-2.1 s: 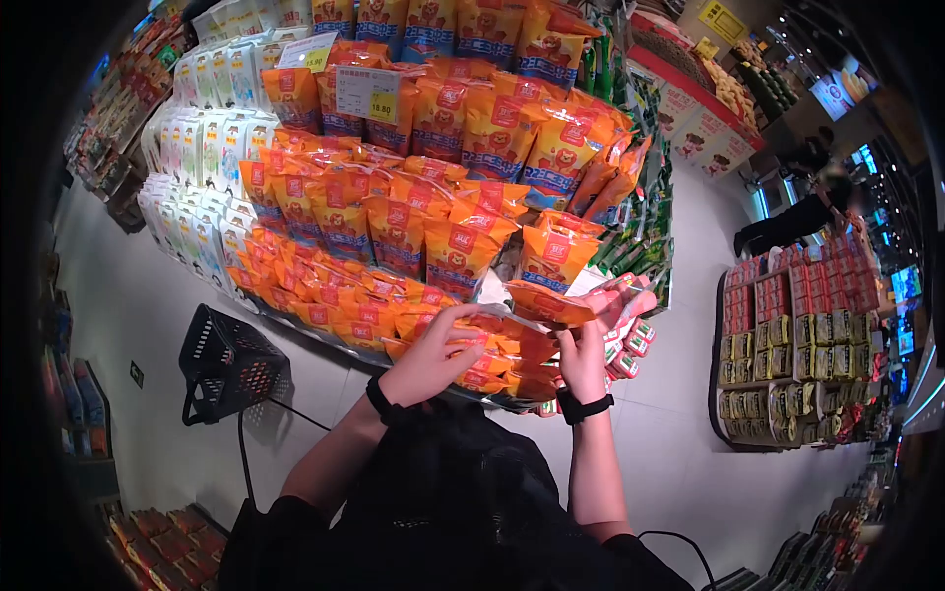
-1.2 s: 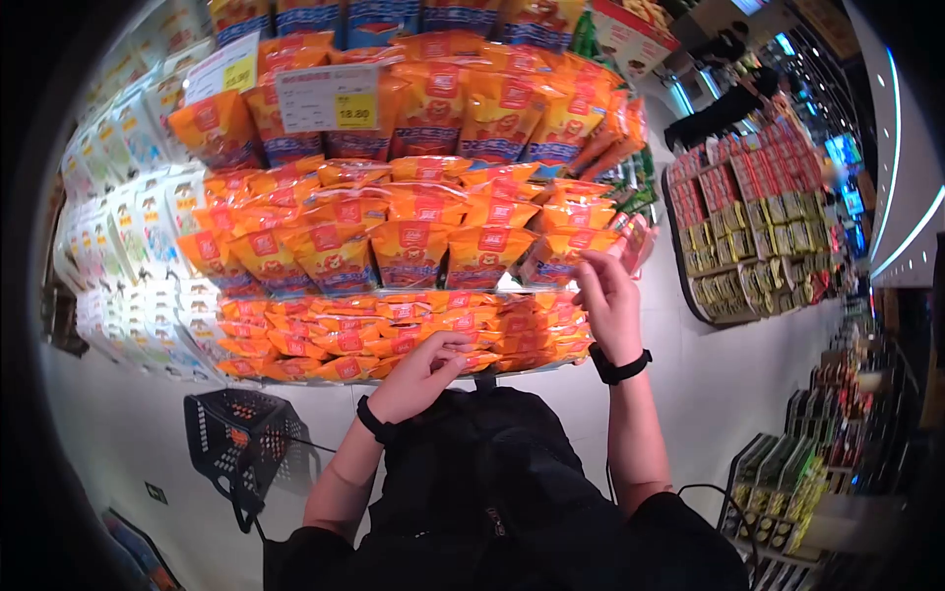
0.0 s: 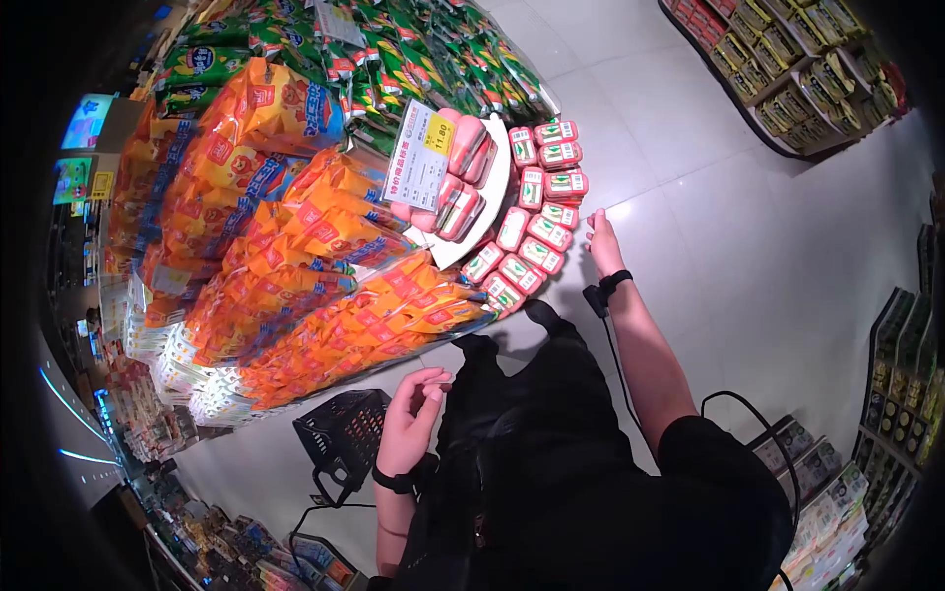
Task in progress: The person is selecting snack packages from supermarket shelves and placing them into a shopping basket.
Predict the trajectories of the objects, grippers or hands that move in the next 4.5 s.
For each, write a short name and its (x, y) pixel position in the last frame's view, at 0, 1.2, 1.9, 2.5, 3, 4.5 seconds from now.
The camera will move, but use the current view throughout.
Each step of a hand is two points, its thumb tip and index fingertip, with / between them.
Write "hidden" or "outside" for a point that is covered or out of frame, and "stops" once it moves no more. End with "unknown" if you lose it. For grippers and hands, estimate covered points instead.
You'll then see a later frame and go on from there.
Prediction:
dark plastic shopping basket: (345, 439) (345, 439) (345, 439) (336, 444) (312, 448) (294, 462)
left hand: (439, 391)/(441, 372) outside (313, 563)/(309, 558) (330, 479)/(334, 471) (300, 485)/(304, 481) (300, 494)/(311, 489)
right hand: (600, 209)/(591, 216) (515, 349)/(518, 349) (449, 399)/(454, 394) (312, 426)/(317, 423) (287, 433)/(291, 430) (227, 408)/(221, 397)

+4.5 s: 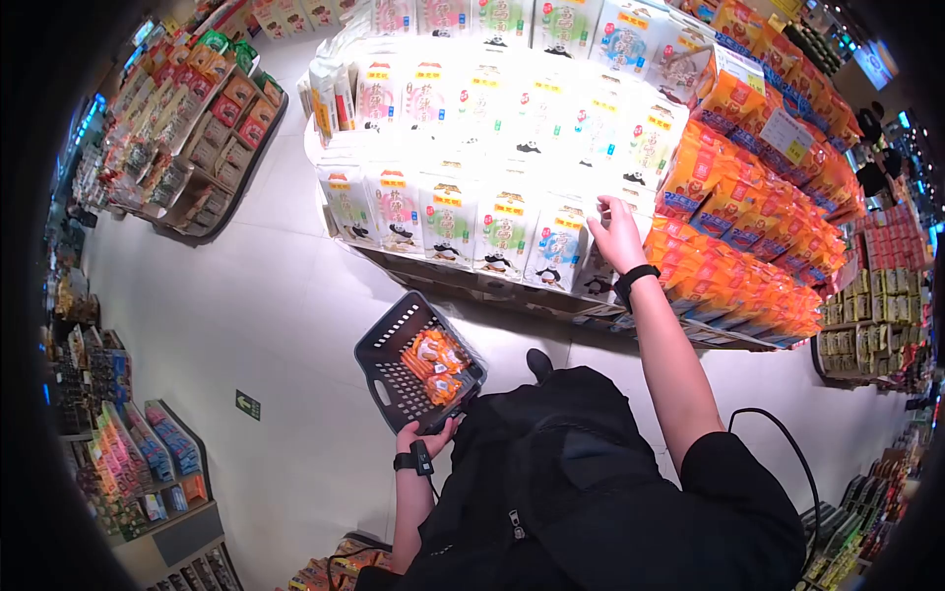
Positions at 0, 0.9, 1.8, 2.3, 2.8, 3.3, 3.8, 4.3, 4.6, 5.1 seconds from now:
dark plastic shopping basket: (421, 363) (472, 345) (472, 345) (472, 345) (472, 345) (433, 368) (397, 368) (375, 349) (379, 339) (406, 324)
white and blue panda noodle pack: (557, 251) (545, 268) (551, 301) (602, 299) (591, 258) (563, 241) (558, 249) stops
left hand: (417, 420)/(449, 421) (482, 390)/(473, 382) (587, 284)/(596, 293) (611, 304)/(594, 288) (514, 379)/(489, 363) (474, 447)/(450, 446) (441, 419)/(424, 425) (381, 375)/(372, 384) (356, 349)/(346, 360) (401, 380)/(388, 392)
right hand: (592, 221)/(602, 202) (575, 278)/(575, 267) (656, 287)/(640, 287) (638, 310)/(628, 289) (610, 267)/(616, 261) (577, 245)/(583, 239) (577, 257)/(592, 268) (526, 318)/(534, 316) (549, 323)/(557, 323) (586, 152)/(582, 149)

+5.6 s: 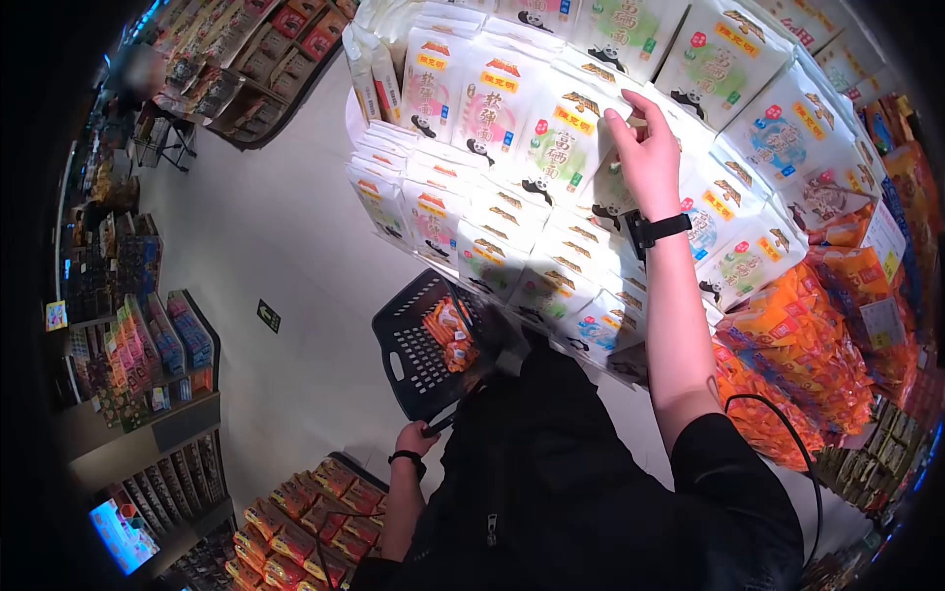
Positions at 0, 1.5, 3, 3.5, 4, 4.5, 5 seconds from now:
dark plastic shopping basket: (436, 344) (356, 330) (375, 306) (339, 314) (310, 325) (308, 329) (327, 339)
white and green panda noodle pack: (561, 148) (553, 420) (561, 138) stops
left hand: (441, 435)/(427, 433) (398, 352)/(392, 339) (382, 375)/(413, 383) (362, 360)/(367, 356) (323, 376)/(330, 379) (323, 386)/(325, 395) (320, 397)/(318, 403)
right hand: (606, 118)/(623, 102) (607, 379)/(544, 338) (591, 138)/(606, 147) (511, 151)/(523, 134) (288, 280)/(281, 273) (299, 352)/(296, 345) (373, 422)/(373, 413)

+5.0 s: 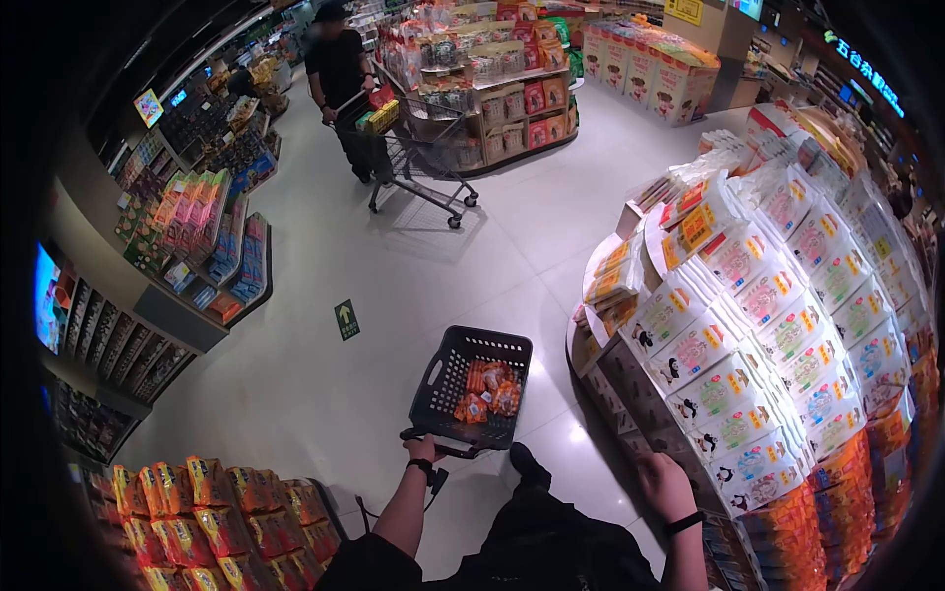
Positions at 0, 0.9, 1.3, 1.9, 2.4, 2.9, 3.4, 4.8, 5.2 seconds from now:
dark plastic shopping basket: (472, 387) (447, 469) (430, 475) (441, 454) (453, 448) (479, 421) (475, 371) (419, 284) (419, 275)
left hand: (430, 435)/(414, 439) (386, 502)/(367, 497) (392, 508)/(378, 501) (404, 479)/(381, 475) (417, 482)/(390, 453) (431, 486)/(413, 469) (471, 441)/(450, 431) (397, 329)/(388, 315) (429, 315)/(422, 311)
right hand: (643, 470)/(644, 463) outside outside outside (498, 579)/(505, 572) (544, 512)/(548, 510) (505, 456)/(511, 454) (457, 444)/(468, 443) (446, 450)/(454, 447)

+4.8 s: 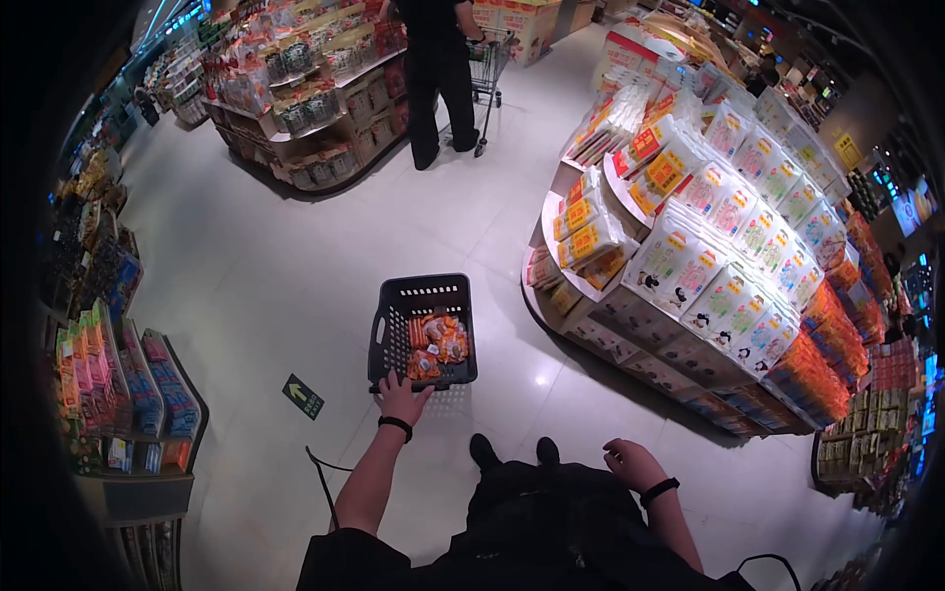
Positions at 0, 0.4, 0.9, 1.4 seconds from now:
dark plastic shopping basket: (424, 331) (420, 322) (428, 348) (448, 358)
left hand: (432, 392)/(407, 383) (461, 359)/(443, 358) (418, 422)/(410, 427) (387, 399)/(374, 365)
right hand: (608, 457)/(608, 449) (607, 468)/(604, 461) (595, 463)/(592, 458) (588, 462)/(586, 457)

